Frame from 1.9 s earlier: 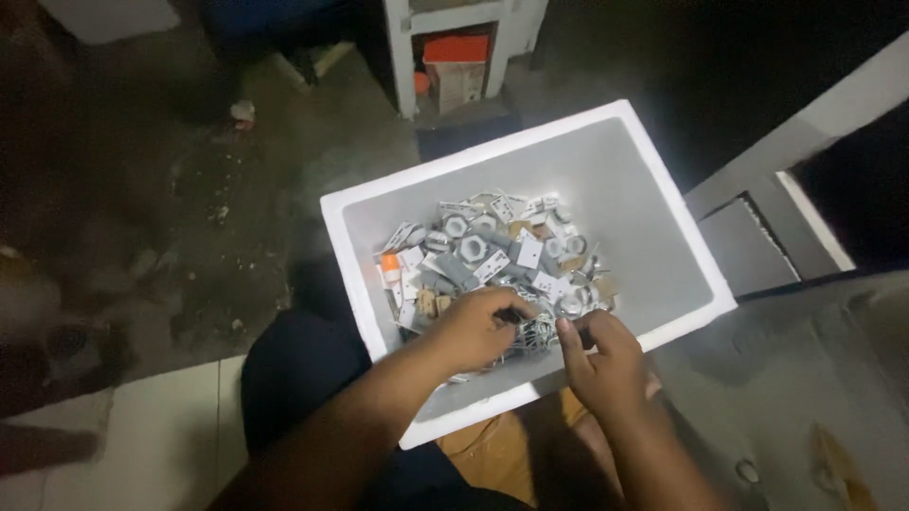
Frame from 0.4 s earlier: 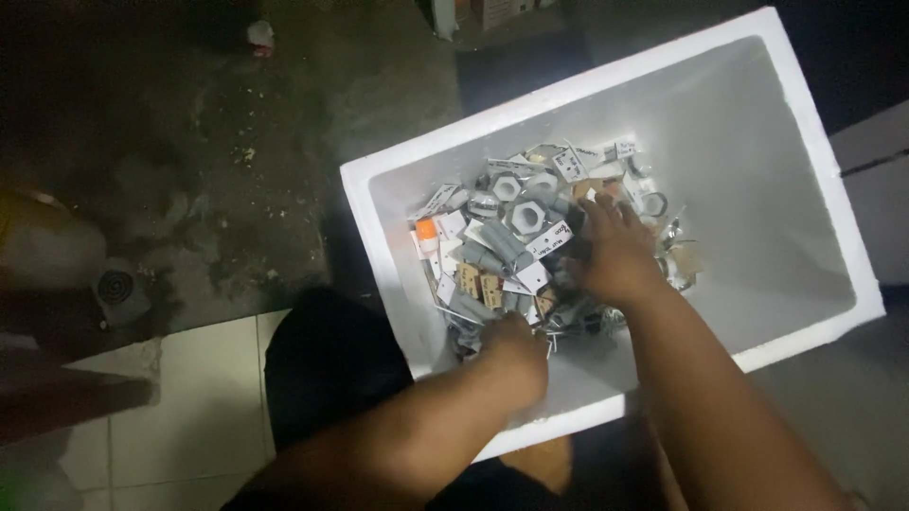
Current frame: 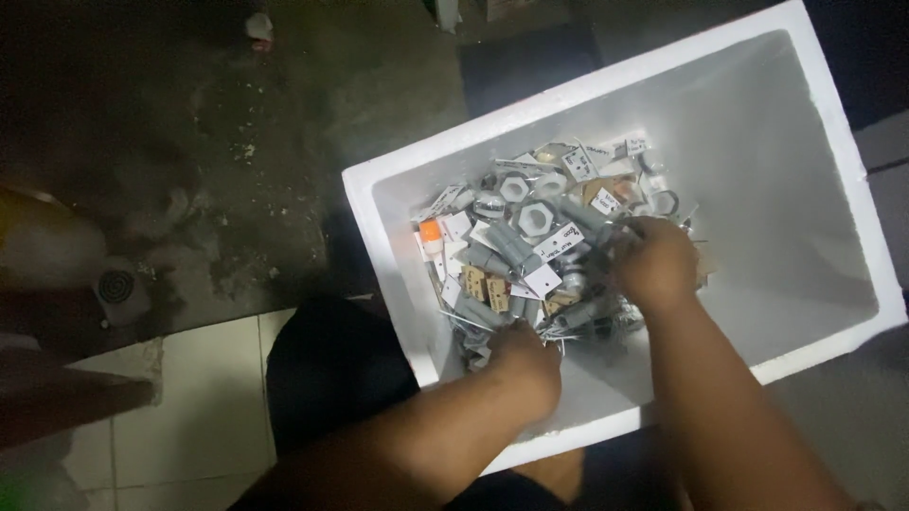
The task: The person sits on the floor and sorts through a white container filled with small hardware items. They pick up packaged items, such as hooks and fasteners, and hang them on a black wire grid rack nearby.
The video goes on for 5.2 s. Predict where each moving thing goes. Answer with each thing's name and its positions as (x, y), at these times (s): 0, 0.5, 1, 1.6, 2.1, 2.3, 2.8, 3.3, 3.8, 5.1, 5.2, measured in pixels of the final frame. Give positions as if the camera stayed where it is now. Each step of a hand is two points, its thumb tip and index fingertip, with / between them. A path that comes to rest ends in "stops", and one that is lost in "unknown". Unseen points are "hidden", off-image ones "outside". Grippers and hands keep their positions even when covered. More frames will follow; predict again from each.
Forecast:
white wire display hook: hidden hidden hidden hidden hidden hidden hidden hidden (605, 269) (691, 379) (705, 407)
gray pipe fitting packet with white card: (599, 230) (622, 218) stops
gray pipe fitting packet with white card: (528, 297) (528, 297) (528, 297) (535, 268) (540, 246) (544, 257) (537, 259) (540, 272) stops
left hand: (529, 383)/(543, 347) (532, 389)/(544, 361) (533, 384)/(526, 380) (490, 289)/(493, 278) (488, 287)/(493, 278) (489, 289)/(494, 281) (486, 304)/(487, 302) (507, 305)/(498, 301) (538, 275)/(528, 255) (600, 306)/(591, 318) (620, 321)/(613, 326)
right hand: (622, 238)/(624, 226) (611, 230)/(631, 200) (565, 278)/(563, 270) (525, 331)/(519, 311) (588, 269)/(593, 248) (589, 278)/(589, 254) (542, 312)/(547, 302) (523, 329)/(539, 323) (616, 228)/(603, 249) (752, 425)/(723, 393) (760, 464)/(732, 428)

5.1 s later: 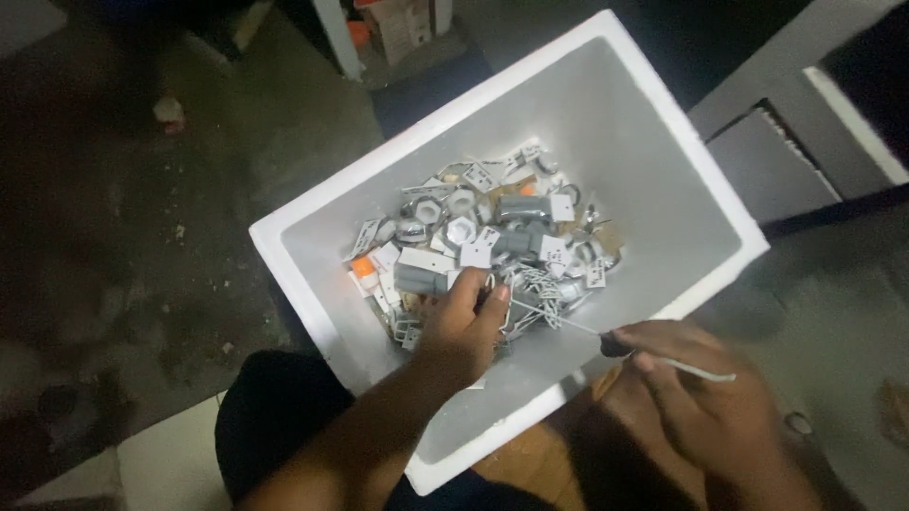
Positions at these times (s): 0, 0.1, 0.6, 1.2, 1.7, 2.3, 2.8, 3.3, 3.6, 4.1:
white wire display hook: (589, 332) (605, 353) (828, 458) outside hidden hidden hidden hidden hidden hidden
left hand: (502, 289)/(502, 303) (522, 298)/(522, 305) (718, 389)/(704, 298) outside unknown
right hand: (643, 357)/(618, 338) (652, 387)/(628, 364) outside/(827, 487) outside unknown

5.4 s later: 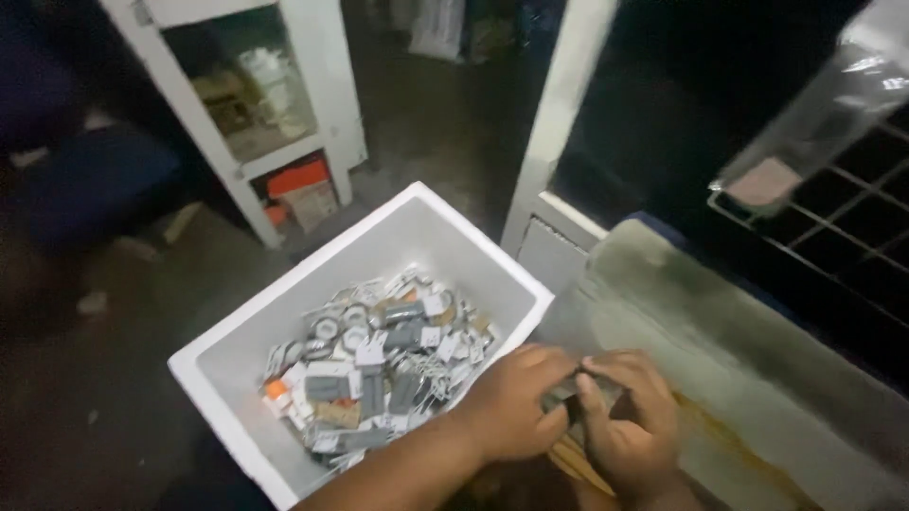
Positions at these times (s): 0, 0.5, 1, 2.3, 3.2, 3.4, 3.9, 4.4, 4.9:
gray socket packet labeled Sock 5/8: (403, 393) (403, 393) (403, 393) (387, 354) (391, 363) (419, 378) (512, 393) (685, 323) outside
left hand: (559, 402)/(583, 367) (412, 420)/(421, 387) (347, 404)/(351, 402) (381, 378)/(366, 365) (385, 364)/(380, 349) (402, 360)/(397, 356) (494, 350)/(496, 342) (692, 340)/(671, 270) outside
right hand: (583, 377)/(584, 370) (408, 390)/(404, 385) (406, 370)/(407, 364) (402, 340)/(412, 344) (401, 359)/(404, 355) (432, 354)/(433, 359) (536, 360)/(525, 357) (715, 320)/(717, 328) outside

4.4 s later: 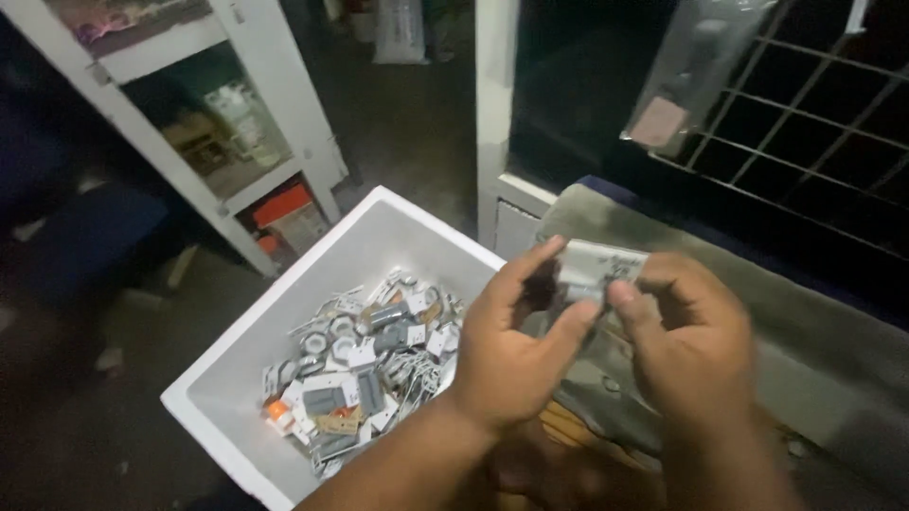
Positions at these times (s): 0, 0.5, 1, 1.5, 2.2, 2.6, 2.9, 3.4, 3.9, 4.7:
gray socket packet labeled Sock 5/8: (594, 291) (780, 176) (794, 110) (814, 41) (831, 17) (831, 17) hidden hidden hidden hidden
left hand: (585, 307)/(561, 243) (760, 247)/(755, 134) (794, 179)/(770, 69) (757, 270)/(749, 181) (554, 362)/(552, 318) (517, 365)/(518, 330) (485, 386)/(495, 357) (376, 396)/(377, 380) (357, 413)/(358, 398) (385, 403)/(378, 371)
right hand: (619, 284)/(624, 291) (831, 158)/(824, 179) (851, 78)/(825, 99) (875, 16)/(867, 13) (905, 18)/outside (700, 245)/(716, 240) (499, 356)/(505, 357) (391, 395)/(395, 392) (406, 379)/(405, 375) (400, 389)/(405, 385)

